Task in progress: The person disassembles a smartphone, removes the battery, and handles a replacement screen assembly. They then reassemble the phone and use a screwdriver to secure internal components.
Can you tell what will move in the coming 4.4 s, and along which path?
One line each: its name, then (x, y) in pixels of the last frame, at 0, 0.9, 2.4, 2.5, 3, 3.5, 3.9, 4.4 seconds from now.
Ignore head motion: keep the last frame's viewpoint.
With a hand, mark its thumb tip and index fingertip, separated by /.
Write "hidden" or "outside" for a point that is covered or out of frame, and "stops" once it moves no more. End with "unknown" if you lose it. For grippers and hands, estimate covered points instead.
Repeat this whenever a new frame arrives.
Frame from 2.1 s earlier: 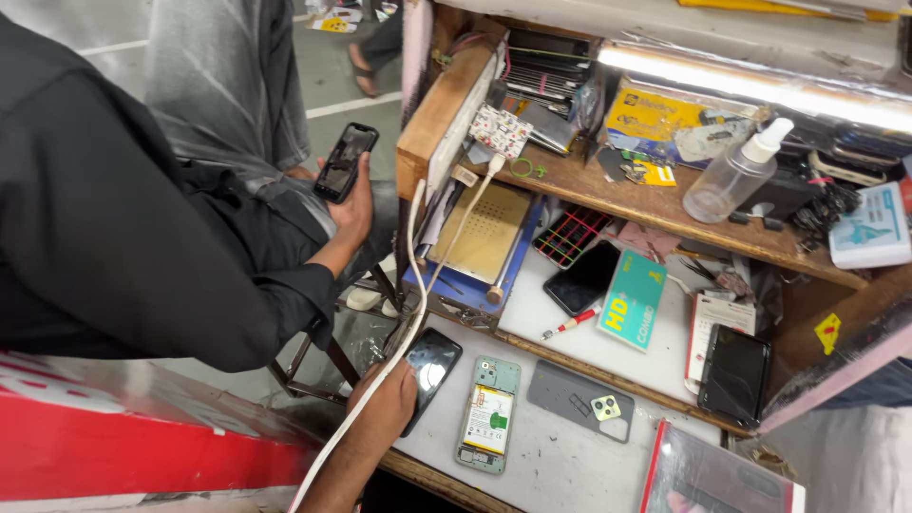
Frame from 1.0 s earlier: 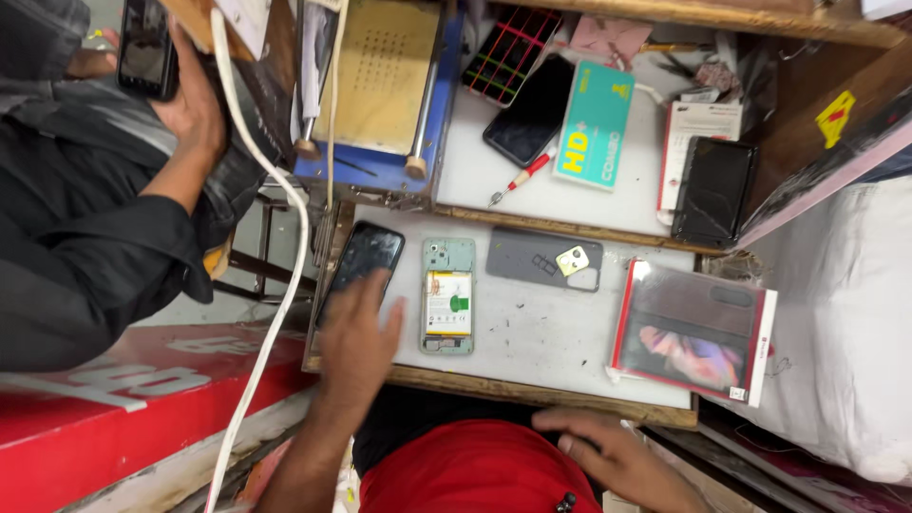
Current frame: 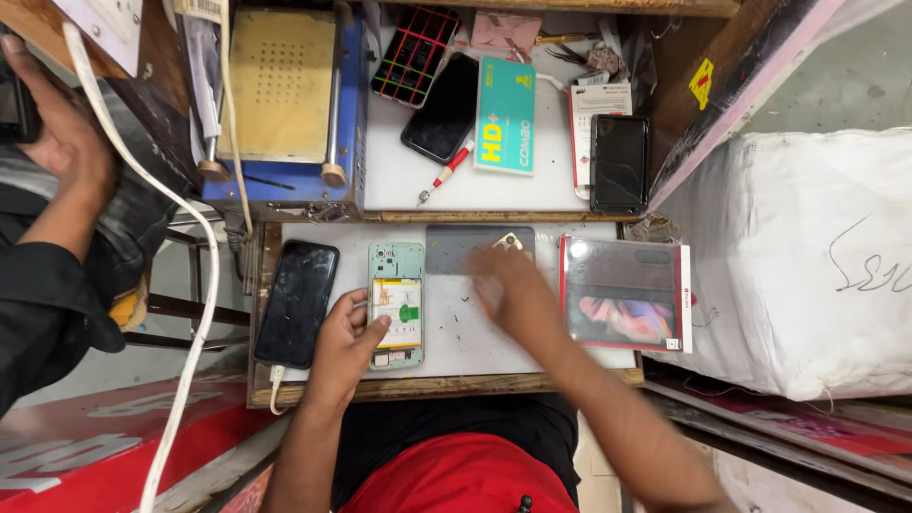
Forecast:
opened green smartphone with exposed battery: (396, 304) (401, 343) (449, 321) (449, 322) (451, 321) stops
teal HD+ Combo packet: (506, 115) (478, 334) (451, 351) stops
red precision screwdriver: (447, 170) (447, 170) (447, 170) (447, 170) (466, 156) (426, 223) (439, 232) (434, 264)
left hand: (389, 318)/(379, 291) (370, 361)/(381, 323) (131, 282)/(58, 263) (177, 268)/(139, 248) (455, 171)/(459, 143) (442, 237)/(422, 196) (449, 242)/(436, 197) (458, 275)/(423, 229)
right hand: (474, 282)/(470, 256) (528, 340)/(495, 324) (487, 353)/(493, 309) (488, 351)/(493, 307) (492, 342)/(495, 304) (502, 338)/(500, 314) (507, 339)/(501, 317) (491, 350)/(485, 326)

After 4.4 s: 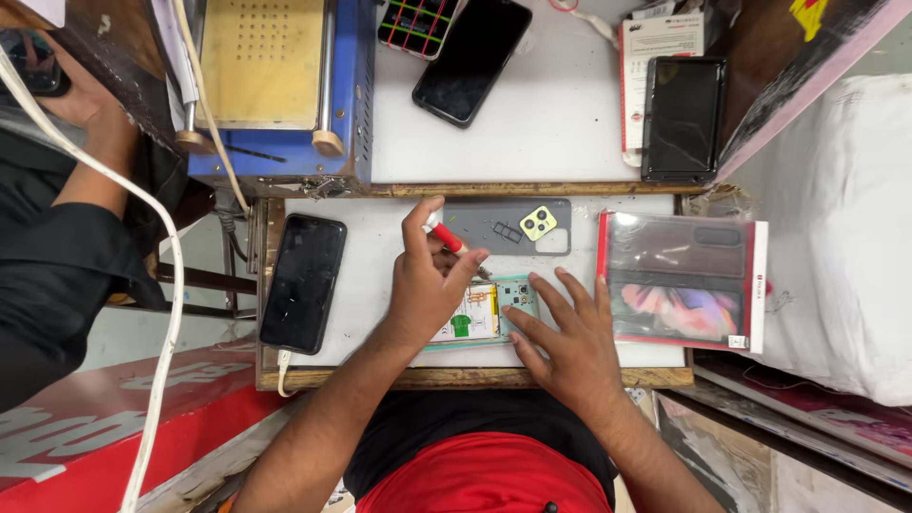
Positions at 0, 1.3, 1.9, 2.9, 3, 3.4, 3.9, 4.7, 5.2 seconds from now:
opened green smartphone with exposed battery: (475, 313) (497, 321) (482, 314) stops
red precision screwdriver: (452, 242) hidden hidden hidden hidden hidden (413, 285) (479, 343) (491, 351)
left hand: (480, 254)/(439, 202) (506, 304)/(530, 284) (509, 289)/(527, 270) (492, 285)/(521, 263) (498, 292)/(519, 267) (499, 298)/(518, 273) (425, 292)/(396, 263) (496, 355)/(471, 318) (501, 360)/(484, 335)
right hand: (517, 339)/(511, 313) (530, 334)/(523, 314) (538, 330)/(547, 337) (536, 228)/(531, 215) (522, 224)/(517, 213) (486, 223)/(494, 216) (508, 218)/(513, 206) (518, 353)/(522, 344) (518, 354)/(521, 345)

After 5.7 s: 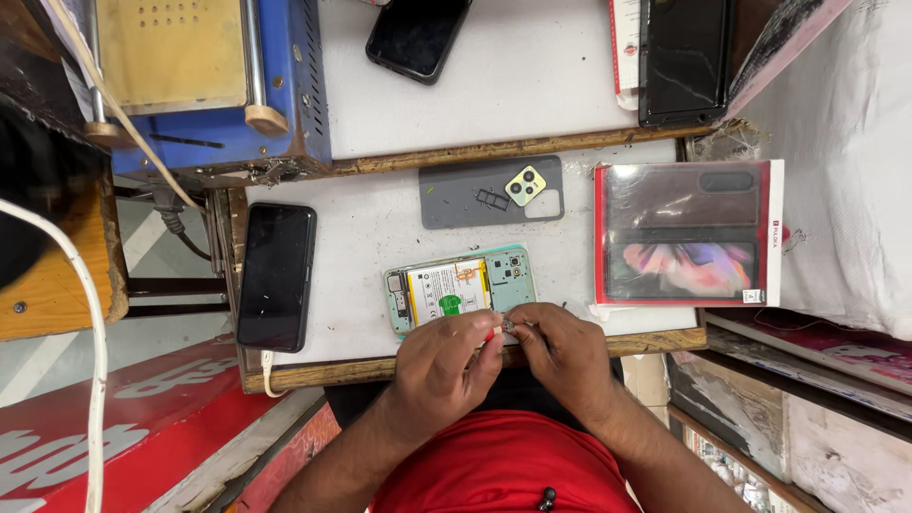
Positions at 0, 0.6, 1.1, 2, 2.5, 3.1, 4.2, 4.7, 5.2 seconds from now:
opened green smartphone with exposed battery: (457, 289) (465, 284) (467, 279) (464, 280) (464, 278) (446, 283) (431, 287) (427, 286) (430, 279)
red precision screwdriver: (492, 333) (475, 296) (470, 297) (477, 304) (480, 303) hidden hidden hidden hidden
left hand: (501, 342)/(481, 320) (489, 301)/(474, 277) (483, 302)/(468, 278) (488, 305)/(474, 286) (489, 306)/(481, 286) (498, 315)/(529, 298) (509, 302)/(538, 283) (505, 303)/(526, 282) (512, 323)/(532, 302)
right hand: (513, 324)/(517, 315) (538, 315)/(543, 283) (538, 316)/(538, 284) (546, 314)/(545, 282) (550, 314)/(547, 282) (547, 312)/(541, 291) (529, 311)/(521, 292) stops

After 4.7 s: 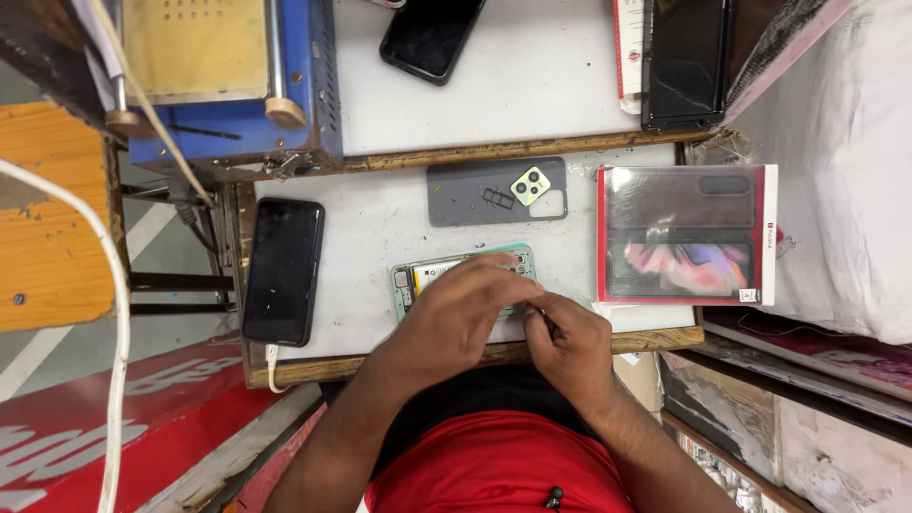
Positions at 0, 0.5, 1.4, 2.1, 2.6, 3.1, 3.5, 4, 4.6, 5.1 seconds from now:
opened green smartphone with exposed battery: (439, 276) (443, 277) (471, 283) (474, 283) (473, 280) (473, 281) (473, 282) (474, 280) (449, 280) (461, 282)
red precision screwdriver: hidden hidden (443, 194) (443, 270) (454, 276) (449, 275) (452, 276) (455, 282) (506, 317) (504, 308)
left hand: (511, 298)/(533, 276) (518, 317)/(538, 295) (459, 204)/(437, 168) (465, 280)/(431, 235) (474, 286)/(444, 240) (469, 285)/(441, 241) (471, 287)/(443, 243) (475, 291)/(448, 250) (514, 335)/(535, 324) (506, 324)/(506, 306)

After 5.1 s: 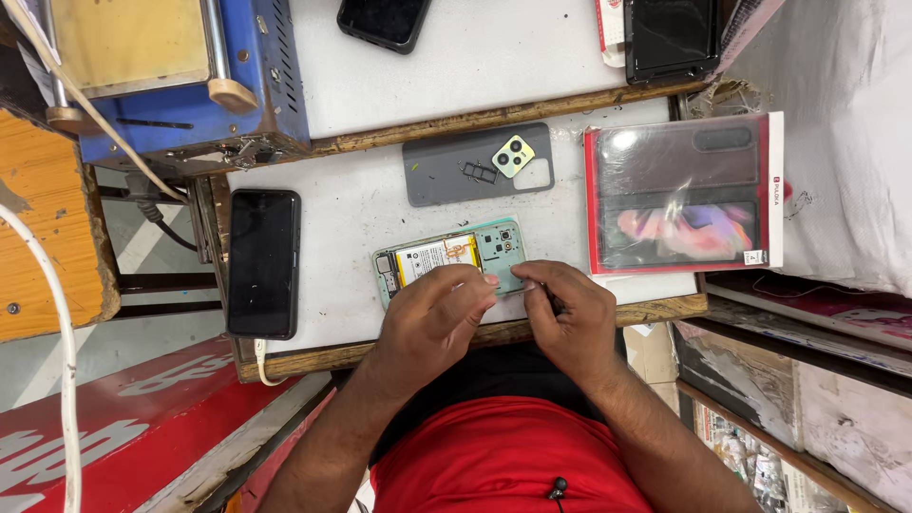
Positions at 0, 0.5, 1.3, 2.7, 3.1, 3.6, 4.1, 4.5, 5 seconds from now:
red precision screwdriver: (489, 285) (490, 291) (500, 296) (494, 287) (494, 287) (494, 287) (427, 155) (417, 175) (459, 242)
left hand: (493, 301)/(488, 282) (495, 304)/(521, 291) (507, 311)/(540, 299) (510, 301)/(537, 289) (512, 324)/(515, 301) (502, 303)/(526, 295) (447, 164)/(421, 126) (442, 183)/(403, 144) (481, 253)/(442, 207)
right hand: (534, 281)/(522, 267) (532, 282)/(522, 267) (533, 280)/(523, 263) (550, 278)/(538, 265) (551, 279)/(537, 267) (550, 280)/(536, 268) (553, 276)/(537, 264) (548, 276)/(536, 260) (525, 276)/(535, 264)

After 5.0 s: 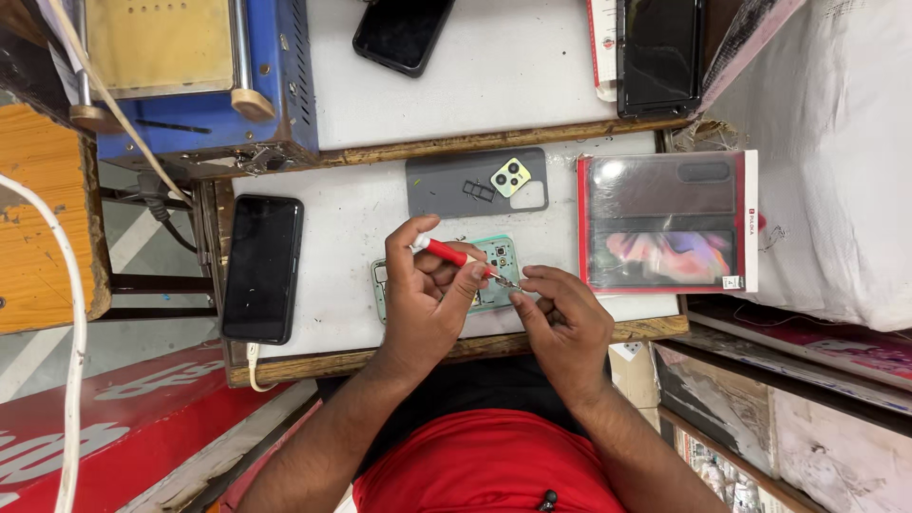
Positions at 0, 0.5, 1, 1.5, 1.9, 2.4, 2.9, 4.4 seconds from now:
red precision screwdriver: (455, 256) (458, 255) (448, 204) (458, 203) (457, 205) hidden hidden hidden
left hand: (476, 268)/(440, 223) (475, 263)/(440, 217) (468, 210)/(436, 165) (480, 214)/(449, 166) (477, 215)/(447, 169) (518, 259)/(537, 237) (523, 253)/(551, 227) (521, 244)/(555, 221)
right hand: (516, 293)/(526, 281) (521, 291)/(529, 281) (545, 290)/(540, 282) (545, 293)/(540, 286) (544, 292)/(540, 285) (541, 294)/(539, 287) (548, 298)/(556, 292) (533, 292)/(538, 282)

